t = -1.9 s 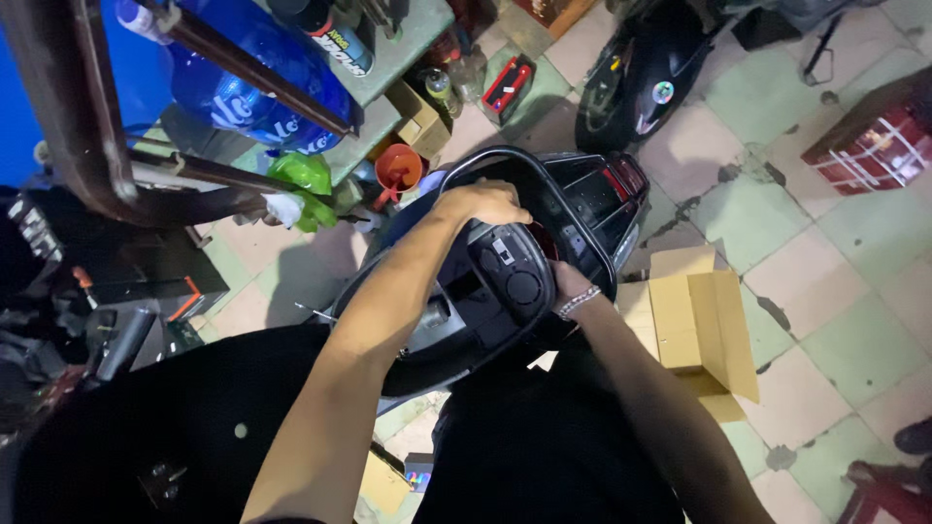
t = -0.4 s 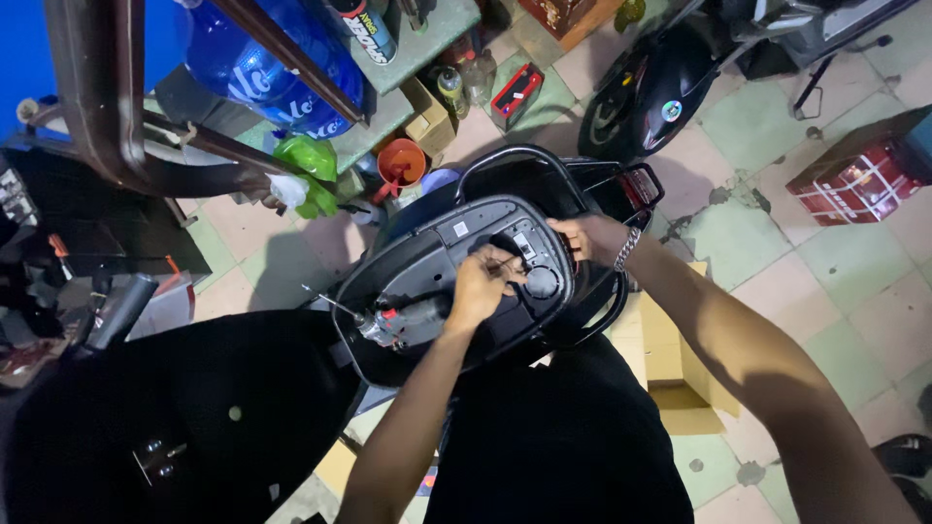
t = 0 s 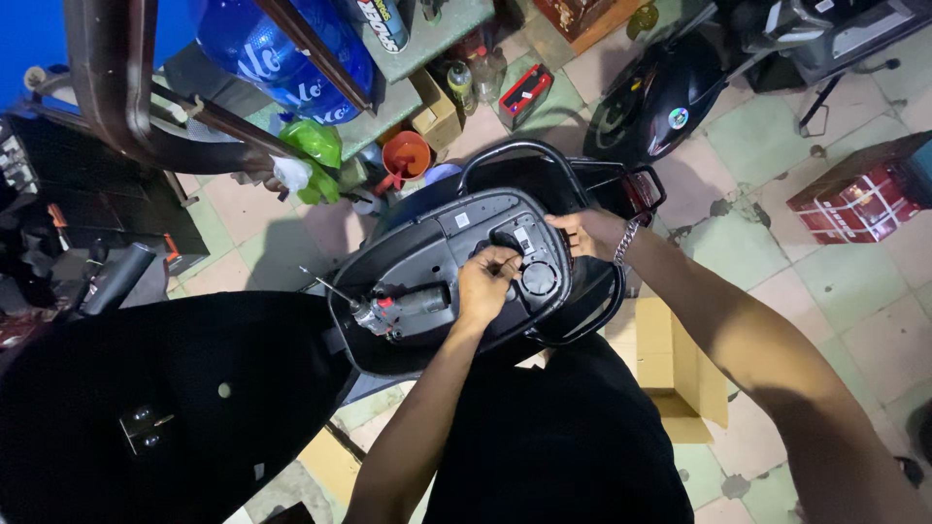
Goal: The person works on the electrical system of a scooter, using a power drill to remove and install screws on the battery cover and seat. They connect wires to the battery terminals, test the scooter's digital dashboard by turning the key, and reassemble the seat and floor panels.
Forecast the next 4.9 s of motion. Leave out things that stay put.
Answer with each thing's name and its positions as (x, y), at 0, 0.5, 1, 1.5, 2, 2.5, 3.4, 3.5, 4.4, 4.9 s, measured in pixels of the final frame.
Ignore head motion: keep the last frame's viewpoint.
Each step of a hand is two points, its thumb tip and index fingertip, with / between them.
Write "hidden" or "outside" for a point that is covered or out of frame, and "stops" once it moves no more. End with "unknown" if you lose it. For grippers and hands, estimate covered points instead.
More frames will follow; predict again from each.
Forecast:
grey and red cordless drill: (393, 310) (393, 310) (393, 310) (393, 310) (382, 308) (387, 306) (421, 264) (421, 262) (471, 236) (474, 229)
left hand: (518, 260)/(518, 259) (536, 261)/(537, 247) (539, 258)/(539, 241) (538, 259)/(544, 246) (399, 295)/(402, 291) (402, 302)/(390, 300) (441, 288)/(418, 277) (440, 289)/(418, 276) (456, 262)/(459, 200) (469, 258)/(452, 195)

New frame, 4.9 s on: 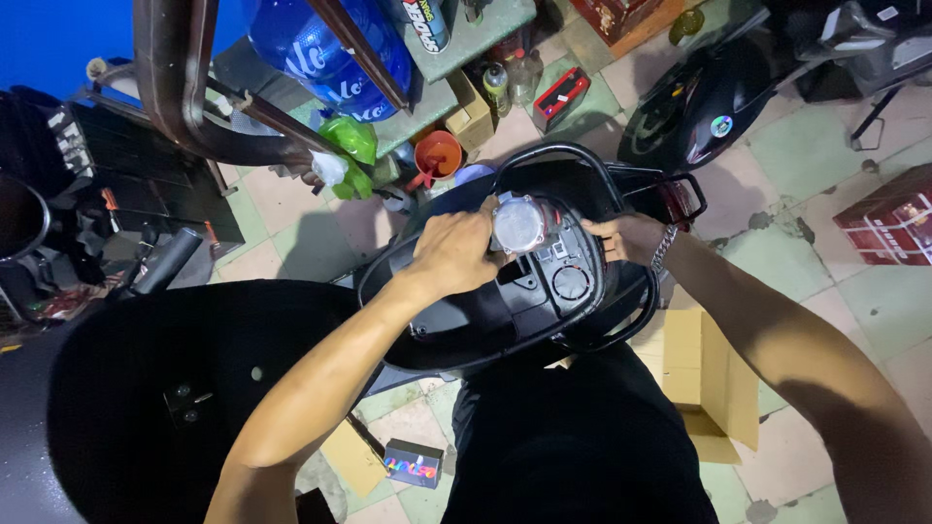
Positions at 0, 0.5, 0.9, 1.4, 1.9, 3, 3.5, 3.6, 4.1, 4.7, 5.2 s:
grey and red cordless drill: (511, 229) (512, 231) (512, 230) (521, 227) (516, 222) (550, 225) (563, 223) (570, 230) (578, 225) (507, 272) (482, 292)
left hand: (503, 258)/(489, 194) (505, 261)/(492, 209) (508, 260)/(493, 217) (511, 258)/(497, 202) (526, 259)/(498, 246) (556, 259)/(531, 256) (556, 258)/(537, 253) (557, 260)/(537, 252) (558, 257)/(541, 253) (518, 303)/(512, 288) (498, 322)/(495, 309)
right hand: (584, 223)/(574, 234) (584, 222)/(573, 233) (587, 225)/(574, 231) (587, 228)/(576, 233) (588, 227)/(576, 232) (576, 265)/(579, 256) (580, 276)/(585, 266) (582, 275)/(587, 267) (580, 270)/(585, 265) (601, 267)/(602, 259) (614, 259)/(603, 254)

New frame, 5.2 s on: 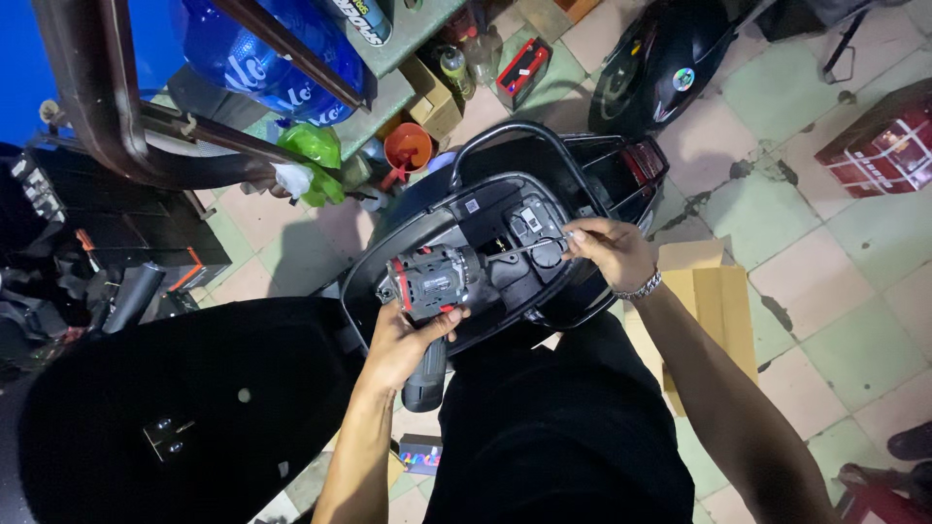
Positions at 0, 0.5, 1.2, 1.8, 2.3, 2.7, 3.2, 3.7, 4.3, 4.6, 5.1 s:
grey and red cordless drill: (431, 291) (434, 295) (473, 338) (489, 352) (485, 348) (483, 347) (494, 338) (488, 305) (491, 246) (501, 245) (458, 249)
left hand: (459, 316)/(456, 304) (457, 316)/(457, 304) (465, 353)/(467, 318) (477, 355)/(487, 312) (472, 363)/(475, 310) (473, 358)/(473, 308) (478, 354)/(486, 300) (472, 332)/(466, 304) (486, 275)/(465, 265) (494, 274)/(477, 264) (478, 284)/(467, 273)
right hand: (577, 234)/(566, 231) (573, 233)/(565, 229) (569, 238)/(560, 233) (562, 231)/(553, 228) (568, 243)/(575, 221) (565, 253)/(559, 234) stops

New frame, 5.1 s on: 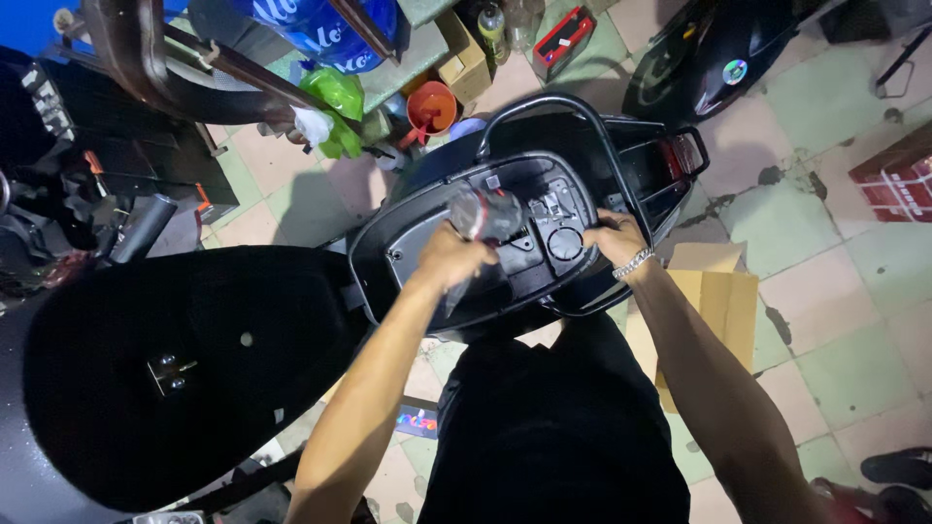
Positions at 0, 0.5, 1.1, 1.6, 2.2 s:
grey and red cordless drill: (479, 221) (539, 242) (547, 227) (539, 239) (546, 234)
left hand: (496, 260)/(486, 246) (525, 270)/(506, 257) (532, 256)/(518, 223) (527, 271)/(512, 256) (540, 263)/(519, 252)

